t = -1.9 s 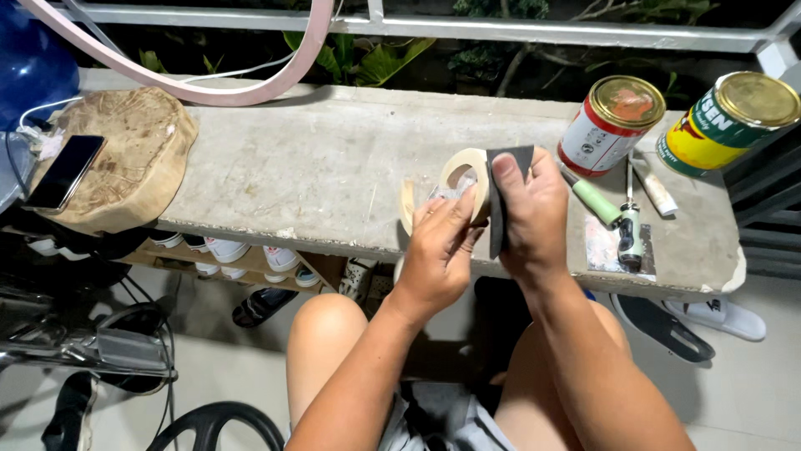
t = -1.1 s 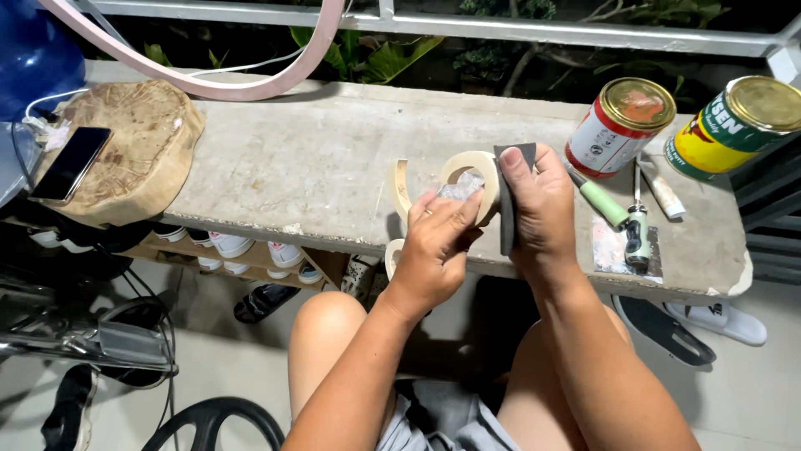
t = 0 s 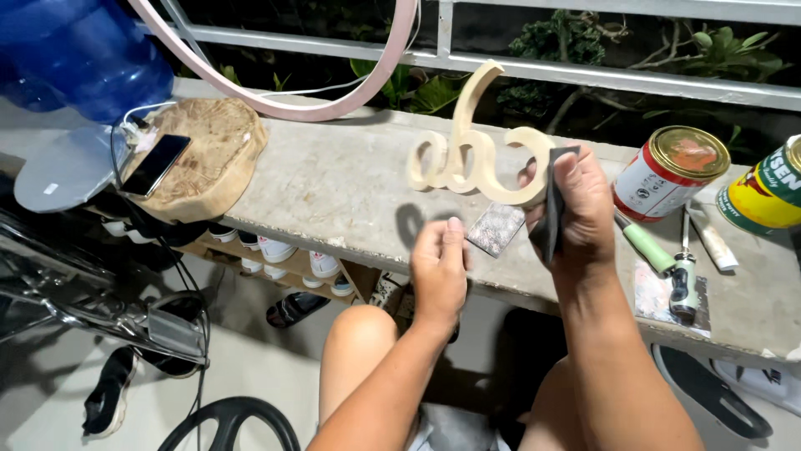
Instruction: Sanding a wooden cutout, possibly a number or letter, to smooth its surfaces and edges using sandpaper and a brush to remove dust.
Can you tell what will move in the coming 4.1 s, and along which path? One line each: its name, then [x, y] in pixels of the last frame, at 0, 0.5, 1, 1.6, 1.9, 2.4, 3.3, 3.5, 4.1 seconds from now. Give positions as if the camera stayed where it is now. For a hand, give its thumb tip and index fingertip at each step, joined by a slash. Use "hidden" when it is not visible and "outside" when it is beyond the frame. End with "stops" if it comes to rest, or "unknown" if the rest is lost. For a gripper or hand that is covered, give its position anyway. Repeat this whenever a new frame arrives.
curly wooden letter cutout: [476, 157] [427, 170] [438, 163] [427, 173] [426, 172] [428, 175] [444, 159] [450, 152] [475, 156]
dark folded sandpaper: [554, 200] [479, 233] [498, 218] [494, 223] [492, 223] [497, 231] [507, 230] [512, 246] [530, 248]
left hand: [450, 220]/[465, 233] [421, 181]/[442, 196] [436, 182]/[467, 212] [431, 192]/[458, 218] [431, 191]/[462, 221] [432, 193]/[456, 219] [449, 195]/[459, 220] [450, 191]/[460, 215] [471, 197]/[480, 210]
right hand: [566, 150]/[557, 153] [457, 220]/[484, 208] [486, 187]/[503, 188] [482, 193]/[502, 191] [483, 192]/[501, 190] [480, 201]/[501, 196] [496, 190]/[504, 193] [490, 211]/[505, 206] [501, 209]/[503, 204]

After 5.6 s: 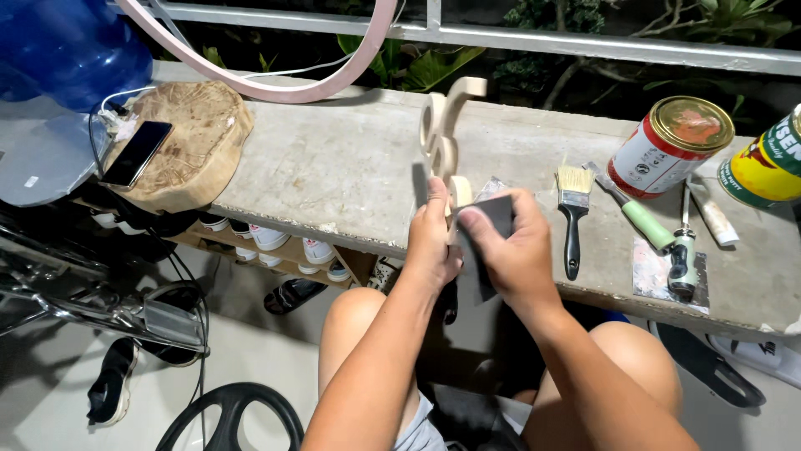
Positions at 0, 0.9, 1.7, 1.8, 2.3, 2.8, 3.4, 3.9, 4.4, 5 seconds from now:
curly wooden letter cutout: [444, 157] [434, 158] [501, 222] [507, 199] [505, 185] [497, 181] [491, 197] [472, 206] [482, 205] [480, 196]
dark folded sandpaper: [487, 236] [488, 237] [525, 225] [528, 225] [526, 215] [515, 213] [505, 229] [469, 253] [508, 221] [486, 223]
left hand: [431, 182]/[454, 210] [416, 176]/[446, 207] [485, 219]/[505, 246] [485, 220]/[503, 245] [480, 206]/[504, 233] [476, 203]/[496, 225] [451, 181]/[477, 193] [436, 177]/[469, 199] [455, 191]/[481, 211] [446, 195]/[473, 203]
right hand: [464, 212]/[486, 210] [462, 216]/[482, 217] [516, 192]/[539, 195] [516, 192]/[540, 196] [494, 203]/[523, 195] [491, 212]/[517, 200] [472, 231]/[500, 217] [444, 270]/[456, 254] [486, 211]/[506, 207] [472, 212]/[492, 213]

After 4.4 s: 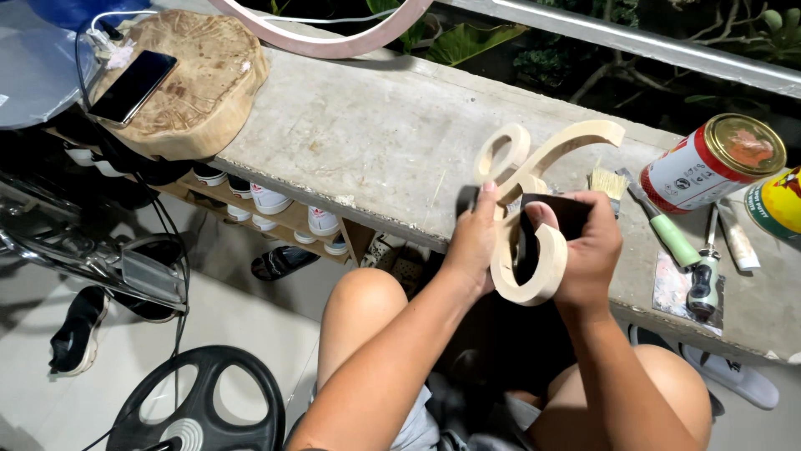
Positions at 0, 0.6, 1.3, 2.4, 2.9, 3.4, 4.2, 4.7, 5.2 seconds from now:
curly wooden letter cutout: [522, 198] [519, 187] [511, 192] [500, 181] [508, 183] [501, 188] [507, 190] [507, 191] [515, 192]
dark folded sandpaper: [554, 219] [530, 219] [519, 232] [543, 232] [534, 211] [531, 217] [520, 223] [518, 224] [529, 220]
left hand: [498, 178]/[517, 203] [483, 182]/[509, 193] [473, 166]/[491, 192] [452, 151]/[484, 176] [477, 178]/[505, 196] [469, 187]/[493, 205] [481, 177]/[500, 199] [472, 186]/[492, 203] [481, 183]/[507, 201]
right hand: [531, 205]/[553, 204] [517, 205]/[537, 209] [494, 232]/[519, 225] [517, 229]/[530, 215] [510, 201]/[544, 198] [497, 215]/[527, 202] [502, 227]/[528, 208] [496, 232]/[522, 219] [512, 217]/[534, 217]

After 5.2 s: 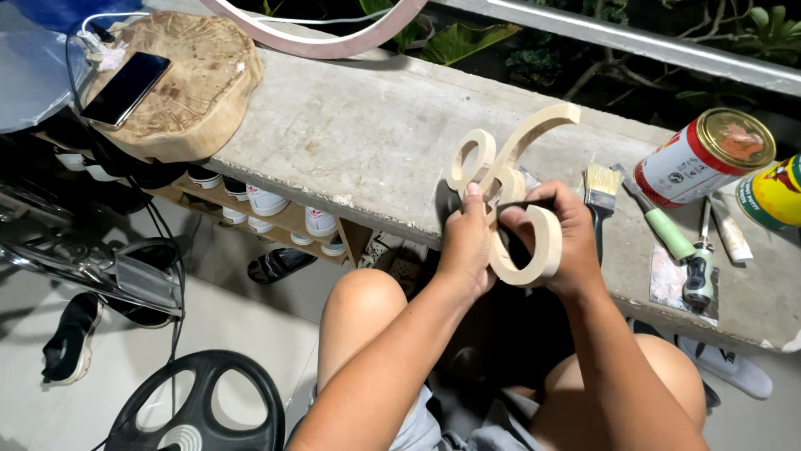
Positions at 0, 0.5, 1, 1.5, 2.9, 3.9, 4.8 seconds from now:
curly wooden letter cutout: [507, 188] [503, 188] [504, 190] [505, 188] [504, 190] [505, 197] [503, 206]
dark folded sandpaper: [522, 215] [540, 196] [534, 205] [535, 215] [510, 231] [545, 218] [539, 216]
left hand: [474, 180]/[499, 198] [480, 178]/[506, 199] [471, 188]/[499, 204] [472, 183]/[495, 202] [468, 184]/[493, 200] [480, 176]/[492, 200] [479, 187]/[502, 214]
right hand: [505, 212]/[527, 212] [521, 186]/[537, 191] [516, 194]/[531, 197] [513, 207]/[533, 207] [493, 230]/[516, 222] [526, 206]/[541, 202] [512, 189]/[527, 189]

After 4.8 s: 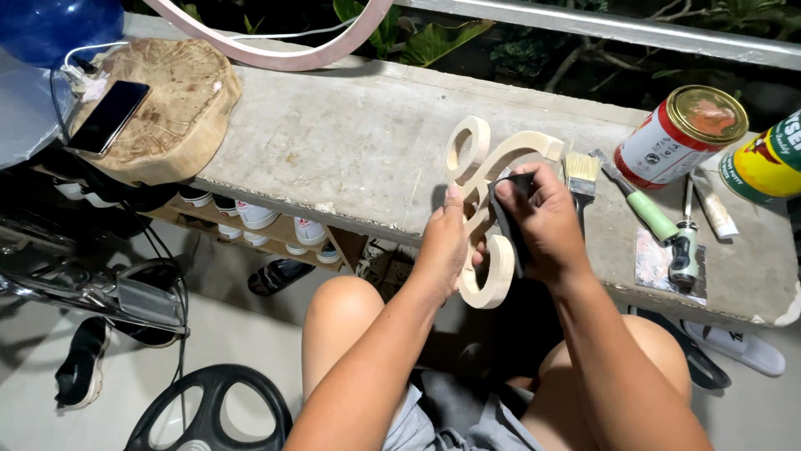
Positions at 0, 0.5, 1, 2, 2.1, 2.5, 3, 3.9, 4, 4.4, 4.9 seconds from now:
curly wooden letter cutout: [481, 203] [444, 202] [442, 188] [394, 148] [397, 150] [373, 152] [373, 149] [381, 143] [388, 145] [395, 161] [393, 171]
paintbrush with black handle: [581, 194] [581, 194] [594, 171] [489, 145] [445, 207] [467, 178] [436, 183] [491, 175] [465, 184] [489, 170] [566, 165]
left hand: [455, 186]/[482, 211] [421, 178]/[448, 205] [425, 188]/[445, 189] [359, 144]/[384, 146] [367, 149]/[391, 152] [341, 149]/[368, 153] [343, 155]/[354, 159] [360, 153]/[357, 149] [363, 155]/[365, 156] [365, 159]/[377, 175] [362, 163]/[375, 172]
right hand: [480, 186]/[496, 185] [528, 192]/[521, 167] [551, 200]/[558, 178] [519, 169]/[506, 148] [477, 215]/[458, 207] [511, 206]/[495, 193] [485, 209]/[460, 190] [518, 206]/[504, 196] [497, 223]/[490, 219] [522, 200]/[506, 188] [573, 193]/[570, 174]

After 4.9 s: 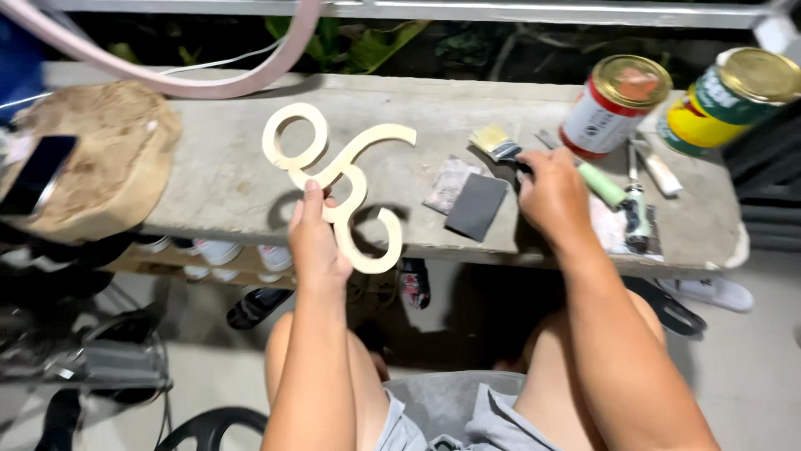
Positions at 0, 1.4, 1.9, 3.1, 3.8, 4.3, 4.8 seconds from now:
curly wooden letter cutout: [343, 185] [401, 196] [438, 212] [441, 213] [466, 216] [455, 243] [450, 239]
dark folded sandpaper: [476, 207] [469, 189] [476, 182] [486, 182] [501, 181] [478, 203] [476, 195]
left hand: [309, 182]/[325, 189] [384, 175]/[393, 183] [425, 196]/[429, 191] [429, 193]/[428, 203] [450, 188]/[456, 205] [440, 250]/[444, 182] [435, 241]/[440, 183]
right hand: [524, 177]/[518, 159] [456, 190]/[459, 177] [458, 176]/[478, 154] [448, 179]/[488, 162] [466, 177]/[480, 150] [446, 209]/[451, 166] [442, 199]/[470, 170]

